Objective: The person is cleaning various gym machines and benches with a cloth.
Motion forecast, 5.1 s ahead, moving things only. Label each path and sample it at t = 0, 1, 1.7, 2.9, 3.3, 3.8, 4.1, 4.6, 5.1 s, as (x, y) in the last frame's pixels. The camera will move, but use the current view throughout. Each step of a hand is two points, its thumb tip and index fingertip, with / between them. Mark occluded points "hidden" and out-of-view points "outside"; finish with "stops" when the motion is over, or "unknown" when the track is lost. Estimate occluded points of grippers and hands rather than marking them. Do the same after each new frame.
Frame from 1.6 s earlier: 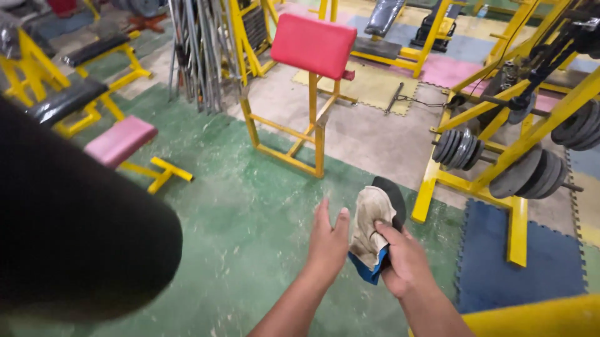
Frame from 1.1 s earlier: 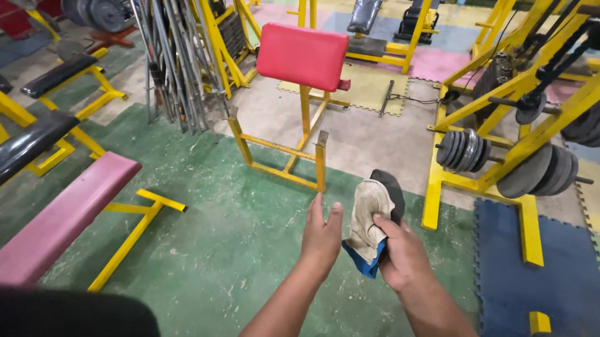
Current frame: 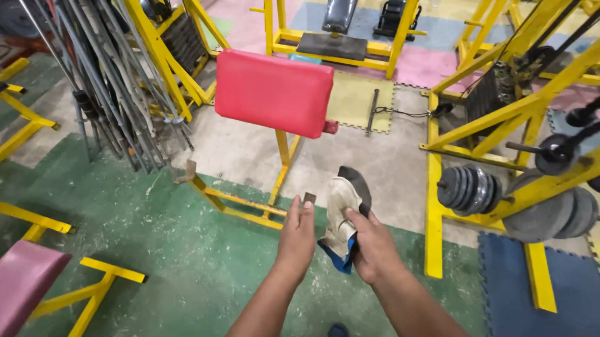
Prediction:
beige, black and blue cleaning cloth: (345, 217) (313, 148) (318, 128) (317, 130) (320, 131) (348, 89) (320, 79) (313, 85) (307, 100)
left hand: (308, 208)/(300, 198) (275, 136)/(272, 138) (276, 120)/(275, 123) (295, 101)/(287, 73) (293, 105)/(294, 72) (291, 109)/(293, 77) (291, 108)/(294, 80) (257, 83)/(257, 70) (259, 84)/(254, 68)
right hand: (351, 212)/(344, 203) (313, 132)/(328, 136) (322, 121)/(322, 121) (318, 126)/(317, 130) (318, 128)/(319, 130) (334, 91)/(340, 91) (310, 91)/(313, 78) (300, 94)/(307, 83) (307, 101)/(298, 101)

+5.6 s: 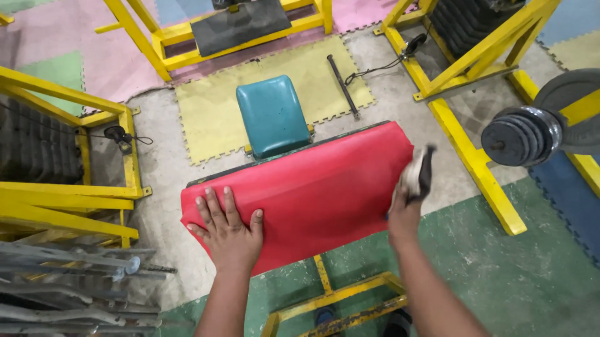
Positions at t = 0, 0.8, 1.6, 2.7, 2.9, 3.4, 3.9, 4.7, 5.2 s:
beige, black and blue cleaning cloth: (417, 176) (364, 153) (201, 185) (297, 180) (377, 131) (401, 129) (374, 129) (332, 115) (355, 96)
left hand: (262, 213)/(228, 190) (267, 219)/(227, 190) (261, 227)/(207, 210) (259, 234)/(192, 225) (276, 224)/(221, 215) (380, 165)/(340, 165) (376, 157)/(336, 159) (347, 142)/(323, 140) (296, 117)/(275, 130)
right hand: (404, 183)/(415, 176) (352, 170)/(346, 154) (215, 211)/(197, 191) (318, 202)/(287, 186) (373, 158)/(366, 134) (426, 148)/(400, 133) (394, 143)/(368, 131) (358, 123)/(333, 115) (380, 96)/(354, 94)

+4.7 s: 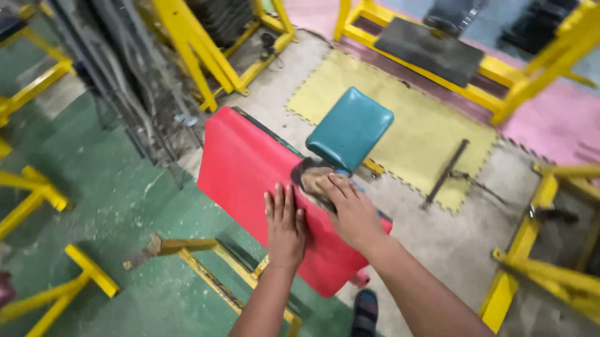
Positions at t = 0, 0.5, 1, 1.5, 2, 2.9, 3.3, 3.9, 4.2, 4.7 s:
beige, black and blue cleaning cloth: (322, 182) (358, 196) (336, 157) (344, 161) (265, 98) (288, 108) (265, 74) (322, 155) (262, 125) (262, 168)
left hand: (300, 210)/(290, 186) (310, 148)/(285, 135) (305, 139)/(284, 129) (299, 135)/(277, 122) (307, 132)/(283, 119) (269, 113)/(259, 107) (268, 114)/(255, 107) (253, 124)/(246, 116) (246, 189)/(240, 183) (238, 222)/(256, 219)
right hand: (329, 213)/(320, 182) (373, 224)/(356, 193) (343, 170)/(337, 154) (348, 171)/(338, 154) (278, 114)/(270, 99) (303, 123)/(286, 105) (266, 81)/(264, 68) (339, 167)/(313, 151) (286, 137)/(259, 127) (262, 185)/(256, 186)

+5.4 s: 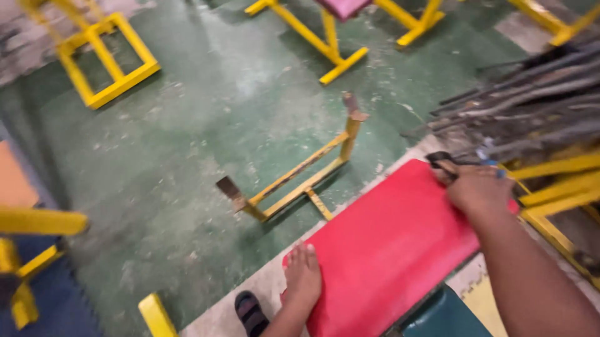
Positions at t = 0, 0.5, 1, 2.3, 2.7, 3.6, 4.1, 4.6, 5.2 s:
beige, black and blue cleaning cloth: (459, 169) (326, 219) (314, 218) (278, 264) (275, 223) (284, 278) (302, 245) (209, 201) (218, 134)
left hand: (311, 251)/(300, 244) (274, 274)/(255, 265) (274, 276)/(255, 268) (230, 281)/(228, 274) (237, 271)/(237, 264) (236, 243)/(243, 241) (189, 218)/(209, 214) (130, 186)/(157, 183) (167, 120)/(187, 122)
right hand: (455, 192)/(463, 177) (304, 233)/(308, 226) (311, 232)/(304, 232) (275, 292)/(269, 283) (273, 240)/(279, 229) (296, 285)/(273, 283) (290, 254)/(291, 249) (213, 194)/(205, 201) (225, 123)/(209, 130)

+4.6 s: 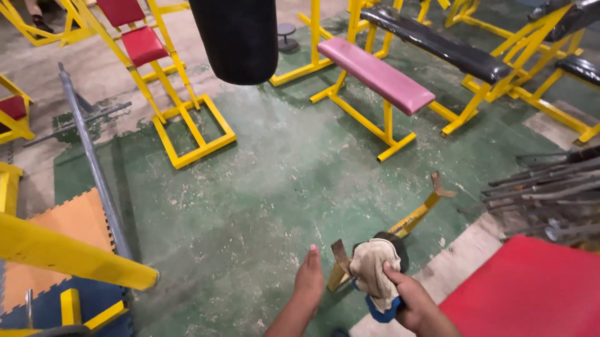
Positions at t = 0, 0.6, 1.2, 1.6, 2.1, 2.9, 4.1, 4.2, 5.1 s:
beige, black and blue cleaning cloth: (378, 273) (393, 213) (438, 166) (427, 137) (441, 101) (495, 58) hidden hidden (428, 99)
left hand: (312, 252)/(318, 251) (350, 197)/(350, 200) (399, 144)/(398, 152) (401, 116)/(402, 127) (419, 86)/(421, 96) (474, 50)/(473, 61) (434, 69)/(427, 78) (426, 77)/(418, 86) (395, 88)/(384, 97)
right hand: (386, 267)/(369, 273) (402, 204)/(381, 208) (449, 156)/(430, 157) (440, 130)/(424, 132) (453, 94)/(438, 96) (504, 52)/(489, 58) unknown

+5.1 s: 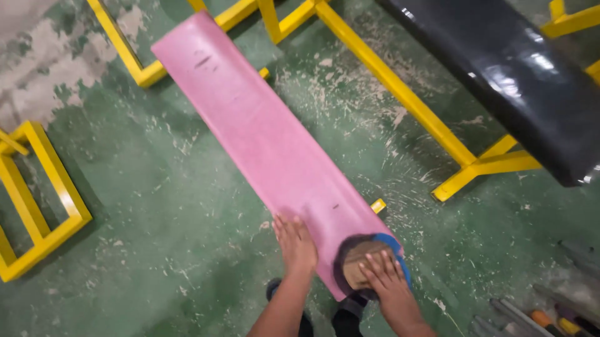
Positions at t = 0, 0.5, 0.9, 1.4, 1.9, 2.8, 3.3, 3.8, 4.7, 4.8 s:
beige, black and blue cleaning cloth: (369, 266) (347, 222) (307, 148) (354, 245) (262, 155) (296, 153) (388, 230) (294, 154) (338, 211) (321, 188)
left hand: (295, 217)/(277, 215) (287, 195)/(261, 194) (288, 197)/(259, 196) (285, 195)/(260, 190) (245, 217)/(253, 207) (264, 202)/(249, 189) (278, 181)/(253, 171) (282, 187)/(257, 177) (289, 188)/(263, 180) (291, 189)/(264, 182)
right hand: (377, 288)/(360, 262) (351, 243)/(338, 212) (311, 164)/(313, 143) (365, 264)/(335, 243) (273, 177)/(248, 164) (299, 183)/(293, 154) (376, 255)/(377, 222) (302, 182)/(290, 155) (348, 237)/(329, 213) (330, 213)/(312, 186)

